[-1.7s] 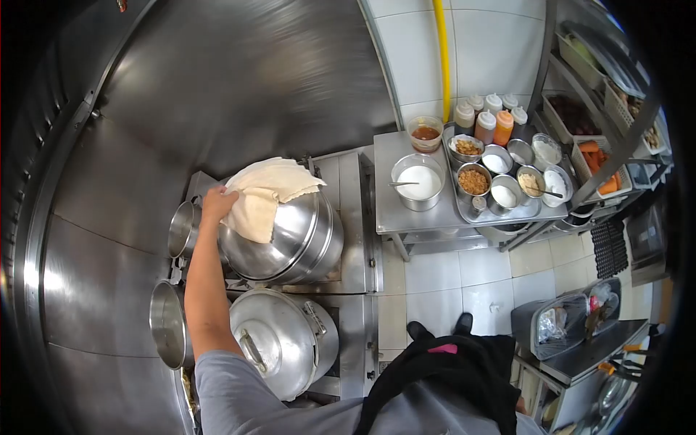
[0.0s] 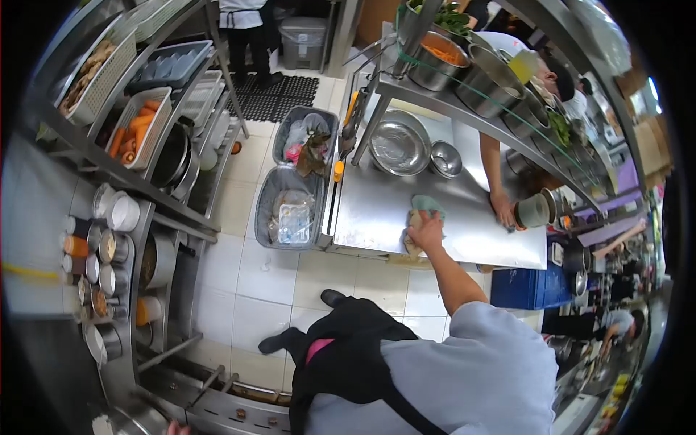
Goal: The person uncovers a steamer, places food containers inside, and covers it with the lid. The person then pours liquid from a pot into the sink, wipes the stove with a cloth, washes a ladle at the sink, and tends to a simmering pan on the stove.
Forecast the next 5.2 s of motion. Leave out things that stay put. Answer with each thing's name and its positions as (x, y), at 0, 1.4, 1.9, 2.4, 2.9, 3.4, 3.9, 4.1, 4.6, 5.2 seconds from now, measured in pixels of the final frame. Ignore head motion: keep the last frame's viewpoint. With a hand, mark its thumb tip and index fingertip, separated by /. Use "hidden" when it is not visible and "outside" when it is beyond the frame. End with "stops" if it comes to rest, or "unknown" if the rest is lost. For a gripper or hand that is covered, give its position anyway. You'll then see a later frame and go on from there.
open steel pot with two handles: hidden outside outside outside (521, 420) (525, 418) (522, 414) (526, 419) (533, 423) outside
green cloth: hidden outside outside outside outside outside (502, 419) (509, 419) (519, 416) outside
small tan rag: hidden outside outside outside (545, 406) (543, 412) (530, 423) (527, 432) outside outside

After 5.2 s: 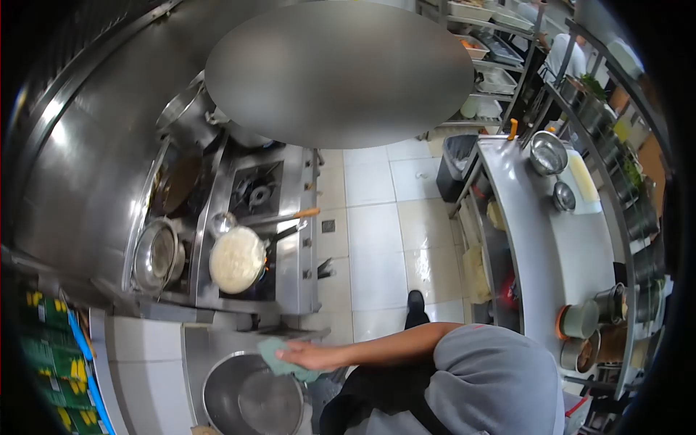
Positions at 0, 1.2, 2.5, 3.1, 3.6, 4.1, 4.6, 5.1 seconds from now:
open steel pot with two handles: (253, 398) (377, 123) hidden hidden hidden hidden hidden hidden
green cloth: (282, 358) (499, 157) (514, 154) (545, 272) hidden hidden hidden hidden
small tan rag: (203, 431) (369, 137) (387, 143) (389, 160) (392, 179) (288, 175) (266, 172) (228, 171)
left hand: (204, 434)/(200, 430) (366, 129)/(365, 129) (389, 135)/(392, 140) (391, 166)/(393, 173) (391, 173)/(388, 168) (299, 176)/(289, 172) (264, 169)/(256, 170) (234, 164)/(230, 163)
right hand: (276, 353)/(269, 353) (495, 152)/(503, 159) (505, 155)/(515, 154) (538, 260)/(546, 269) (510, 170)/(516, 159) (471, 146)/(469, 142) (409, 127)/(410, 131) (404, 113)/(406, 117)

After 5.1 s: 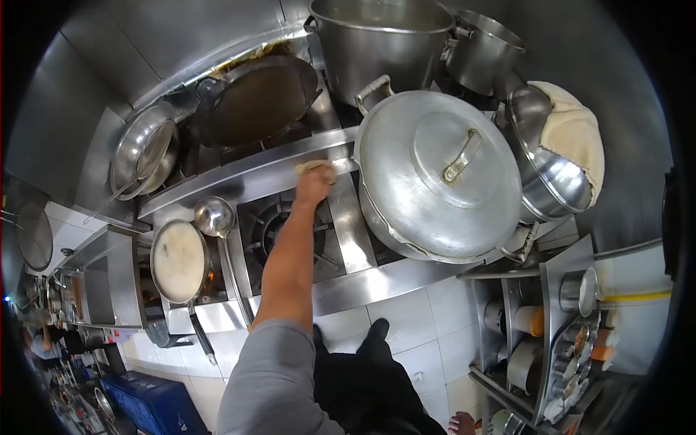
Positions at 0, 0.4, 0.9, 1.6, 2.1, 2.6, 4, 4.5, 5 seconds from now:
small tan rag: (315, 170) (370, 287) (349, 213) (295, 303) stops
steel ladle with wooden handle: (231, 264) (231, 264) (231, 264) (236, 269) (203, 273) (160, 302) (174, 290) (175, 319) (120, 347)
left hand: (323, 180)/(326, 169) (362, 305)/(375, 297) (356, 220)/(356, 210) (262, 338)/(248, 330) (201, 358)/(213, 355) (162, 363)/(159, 356) (169, 360)/(159, 346) (158, 381)/(150, 367) (120, 400)/(121, 391)
right hand: (456, 414)/(455, 412) (460, 386)/(457, 384) (465, 392)/(464, 390) (460, 369)/(459, 364) (413, 391)/(412, 385) (368, 396)/(370, 392) (357, 370)/(360, 367) (305, 388)/(308, 385) (231, 397)/(235, 394)

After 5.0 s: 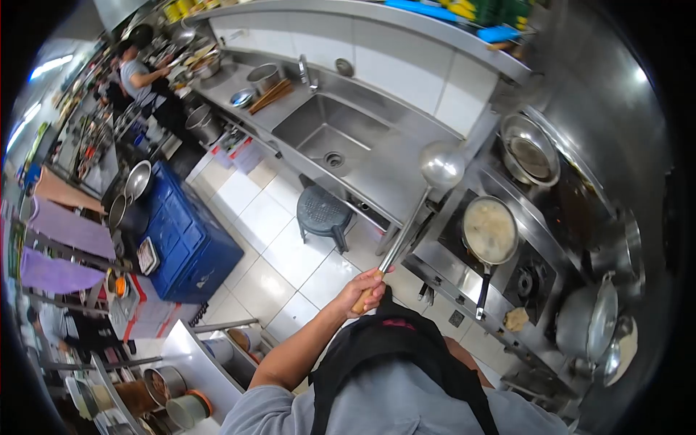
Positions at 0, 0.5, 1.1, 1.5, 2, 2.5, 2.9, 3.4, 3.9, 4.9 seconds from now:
steel ladle with wooden handle: (407, 226) (311, 165) (260, 142) (256, 125) (265, 110) (277, 120) (279, 119) (276, 123) (274, 121) (276, 146)
left hand: (379, 277)/(391, 270) (302, 206)/(312, 205) (258, 162)/(262, 166) (242, 141)/(250, 145) (255, 121)/(258, 124) (255, 148)/(259, 140) (248, 153)/(253, 143) (245, 156)/(250, 147) (242, 149)/(253, 147) (249, 177)/(248, 177)
right hand: (433, 345)/(432, 344) (371, 191)/(370, 199) (324, 84)/(325, 84) (318, 92)/(315, 90) (334, 115)/(334, 114) (310, 84)/(312, 84) (309, 92)/(313, 94) (313, 89)/(319, 91) (313, 88)/(313, 93) (338, 255)/(342, 254)

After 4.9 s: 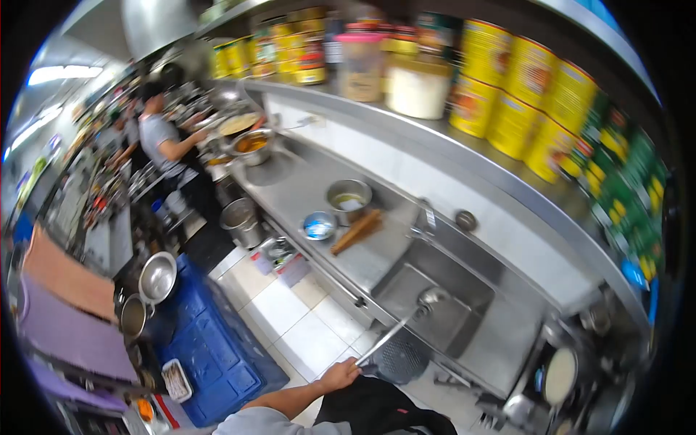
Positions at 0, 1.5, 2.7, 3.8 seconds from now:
steel ladle with wooden handle: (393, 331) (569, 395) (530, 394) (564, 409)
left hand: (360, 370)/(354, 364) (554, 411)/(548, 412) (515, 410)/(515, 415) (549, 433)/(547, 431)
right hand: (433, 418)/(434, 415) outside (506, 417)/(502, 415) (511, 419)/(506, 419)

